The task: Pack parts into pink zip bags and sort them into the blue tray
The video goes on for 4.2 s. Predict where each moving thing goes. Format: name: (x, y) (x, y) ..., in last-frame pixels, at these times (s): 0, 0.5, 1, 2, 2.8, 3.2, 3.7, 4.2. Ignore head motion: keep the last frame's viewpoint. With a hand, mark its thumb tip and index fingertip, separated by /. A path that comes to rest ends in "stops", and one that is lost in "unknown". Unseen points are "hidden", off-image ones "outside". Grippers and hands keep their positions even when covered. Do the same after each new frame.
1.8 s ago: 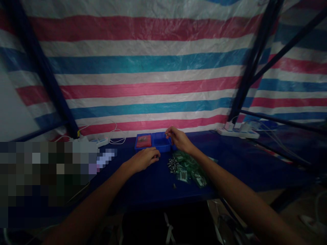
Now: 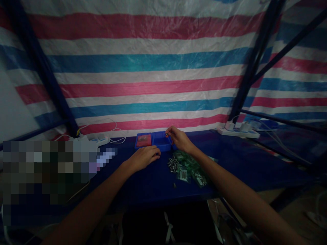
small metal part: (167, 135) (167, 135) (168, 133) (169, 131) (169, 130) (168, 129) (167, 129) (169, 127)

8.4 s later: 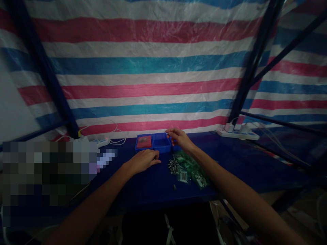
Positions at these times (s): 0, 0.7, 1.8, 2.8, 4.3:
right hand: (168, 133)/(166, 132) (167, 134)/(166, 133) (167, 133)/(166, 133) (163, 140)/(166, 137) (165, 138)/(165, 134)

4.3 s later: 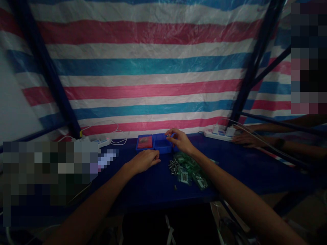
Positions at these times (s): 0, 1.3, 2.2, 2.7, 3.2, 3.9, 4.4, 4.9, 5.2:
right hand: (166, 138)/(166, 135) (169, 132)/(166, 133) (166, 137)/(168, 134) (169, 134)/(167, 131) stops

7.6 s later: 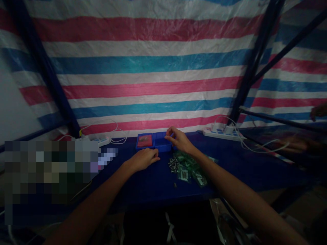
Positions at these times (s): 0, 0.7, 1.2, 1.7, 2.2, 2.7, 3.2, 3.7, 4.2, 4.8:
small metal part: (167, 135) (167, 142) (163, 151) (167, 158) (168, 159) (167, 159) (165, 159) (167, 158) (168, 148) (167, 141)
left hand: (159, 159)/(156, 159) (159, 162)/(156, 160) (158, 158)/(155, 158) (158, 158)/(157, 157) (159, 159)/(158, 157) (161, 159)/(159, 156) (161, 158)/(161, 157) (161, 157)/(160, 157) (167, 163)/(161, 157) (170, 167)/(164, 157)
right hand: (165, 138)/(167, 135) (168, 144)/(167, 143) (163, 153)/(164, 153) (166, 162)/(169, 158) (168, 164)/(169, 159) (168, 163)/(168, 158) (166, 163)/(165, 159) (167, 162)/(168, 159) (165, 149)/(166, 148) (164, 143)/(167, 143)

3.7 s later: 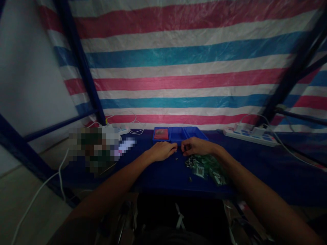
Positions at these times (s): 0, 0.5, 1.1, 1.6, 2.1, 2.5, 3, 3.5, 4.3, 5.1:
small metal part: (183, 152) (185, 142) (185, 136) (184, 133) (184, 131) (182, 133) (182, 132) (183, 131) (182, 132) (185, 130)
left hand: (177, 150)/(176, 150) (184, 157)/(177, 151) (186, 161)/(180, 151) (181, 157)/(177, 155) (176, 153)/(175, 151) (172, 151)/(174, 150) (169, 151)/(172, 149) (171, 150)/(172, 147) (177, 155)/(173, 153) (175, 154)/(172, 152)
right hand: (184, 156)/(184, 153) (183, 143)/(184, 142) (182, 137)/(185, 137) (183, 134)/(184, 134) (184, 132)/(183, 131) (181, 134)/(182, 131) (182, 131)/(181, 132) (182, 132)/(181, 131) (182, 132)/(181, 131) (186, 129)/(181, 128)

